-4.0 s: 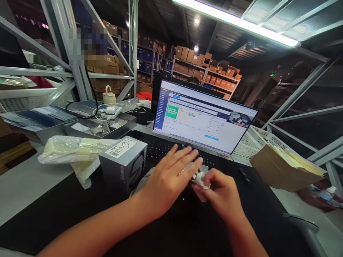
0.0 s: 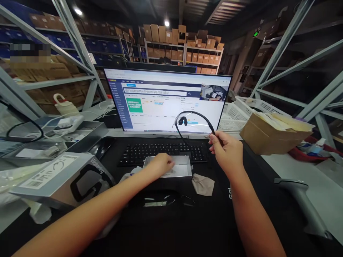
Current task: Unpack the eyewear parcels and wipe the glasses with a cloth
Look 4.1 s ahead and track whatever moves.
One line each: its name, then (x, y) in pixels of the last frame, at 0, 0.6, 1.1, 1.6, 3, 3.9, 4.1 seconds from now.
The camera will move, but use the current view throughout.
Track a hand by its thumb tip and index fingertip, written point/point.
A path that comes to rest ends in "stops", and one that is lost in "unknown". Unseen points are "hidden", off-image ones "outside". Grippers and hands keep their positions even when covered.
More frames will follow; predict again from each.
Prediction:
black-framed clear glasses: (194, 120) (186, 109) (174, 115) (169, 129) (158, 167) (199, 140) (193, 144)
grey drawstring pouch: (129, 178) (129, 178) (129, 178) (129, 178) hidden (111, 215) (112, 217)
white protective lens film: hidden (146, 168) (140, 167) (136, 163) (155, 164) (201, 142) (195, 147)
left hand: (176, 164)/(171, 168) (146, 156)/(136, 138) (139, 156)/(131, 143) (135, 152)/(128, 143) (135, 164)/(130, 154) (128, 181)/(134, 179) (126, 181)/(134, 181)
right hand: (212, 135)/(208, 139) (209, 147)/(210, 146) (197, 157)/(198, 157) (192, 158)/(188, 159) (188, 155)/(183, 157) (209, 142)/(210, 139) (201, 146)/(203, 144)

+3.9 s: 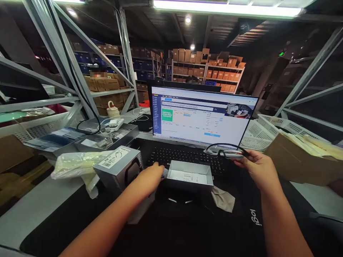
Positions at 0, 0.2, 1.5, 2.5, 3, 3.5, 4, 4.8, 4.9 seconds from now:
black-framed clear glasses: (226, 151) (220, 154) (236, 237) (212, 225) (216, 221) hidden hidden hidden hidden
grey drawstring pouch: (145, 203) (145, 205) (197, 193) (195, 192) (197, 196) (192, 193) (194, 201) (176, 195) (174, 196)
white protective lens film: (228, 153) (222, 157) (242, 256) (214, 240) (210, 233) (206, 237) (202, 240) (197, 226) (197, 223)
left hand: (159, 178)/(163, 177) (158, 177)/(163, 178) (196, 196)/(189, 208) (187, 214)/(182, 221) (200, 232)/(200, 243) (198, 256)/outside (191, 203)/(196, 202) (185, 241)/(181, 253) (187, 256)/outside
right hand: (237, 154)/(237, 152) (229, 156)/(229, 155) outside (218, 249)/(214, 245) (217, 244)/(211, 233) (212, 214)/(200, 212) (211, 217)/(202, 223) (193, 205)/(185, 204) (194, 204)/(187, 202)

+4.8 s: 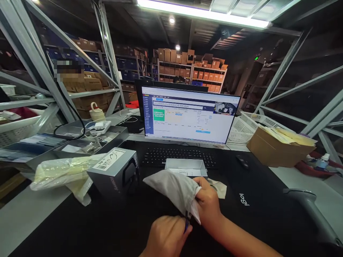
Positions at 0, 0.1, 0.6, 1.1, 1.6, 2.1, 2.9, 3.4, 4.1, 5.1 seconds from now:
grey drawstring pouch: (174, 189) (172, 190) (185, 194) (187, 189) (209, 162) (187, 196) (165, 206) (176, 201) (185, 204) hidden
black zippered glasses case: (178, 195) (178, 195) (178, 195) (178, 195) (178, 195) (161, 203) (165, 202) (170, 209) (190, 201) (169, 211)
white protective lens film: (196, 213) (196, 210) (211, 212) (210, 199) hidden hidden hidden hidden hidden hidden
left hand: (187, 227)/(184, 239) (190, 239)/(186, 246) (168, 250)/outside (167, 185)/(172, 192) (173, 212)/(171, 191) (166, 232)/(176, 228) (164, 228)/(174, 225) (161, 224)/(161, 204) (175, 213)/(178, 187) (171, 227)/(174, 209)
right hand: (191, 195)/(184, 196) (192, 195)/(185, 195) (220, 169)/(219, 169) (225, 166)/(220, 162) (205, 167)/(205, 148) (179, 201)/(186, 179) (163, 211)/(170, 202) (199, 232)/(186, 210) (212, 217)/(205, 206) (172, 223)/(175, 211)

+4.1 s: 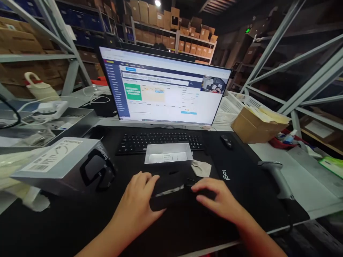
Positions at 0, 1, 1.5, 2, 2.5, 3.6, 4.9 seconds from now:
black zippered glasses case: (173, 191) (150, 207) (135, 199) (165, 184) (176, 191) hidden (155, 184)
open grey box tray: (169, 153) (169, 153) (169, 153) (169, 153) (169, 153) (171, 155) (157, 186)
left hand: (158, 201)/(160, 176) (154, 215)/(156, 198) (139, 226)/(109, 181) (163, 215)/(143, 164) (160, 219)/(163, 164) (154, 172)/(158, 162) (135, 208)/(143, 195)
right hand: (196, 201)/(189, 191) (151, 220)/(155, 205) (159, 200)/(166, 199) (181, 176)/(190, 173) (200, 148)/(208, 143) unknown

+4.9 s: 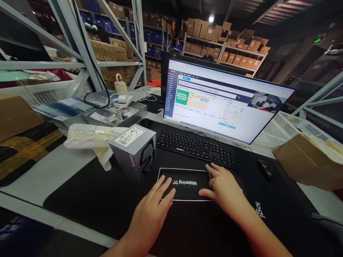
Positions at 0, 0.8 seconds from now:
left hand: (167, 199)/(175, 191) (126, 145)/(101, 133)
right hand: (203, 189)/(213, 192) (189, 208)/(195, 203)

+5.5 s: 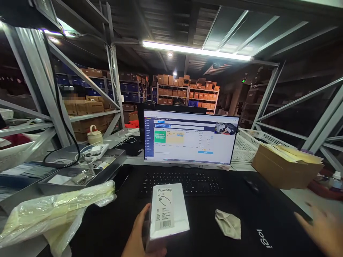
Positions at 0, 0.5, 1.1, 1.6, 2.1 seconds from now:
right hand: (284, 205)/(287, 198) (251, 186)/(254, 180) (250, 187)/(248, 178) stops

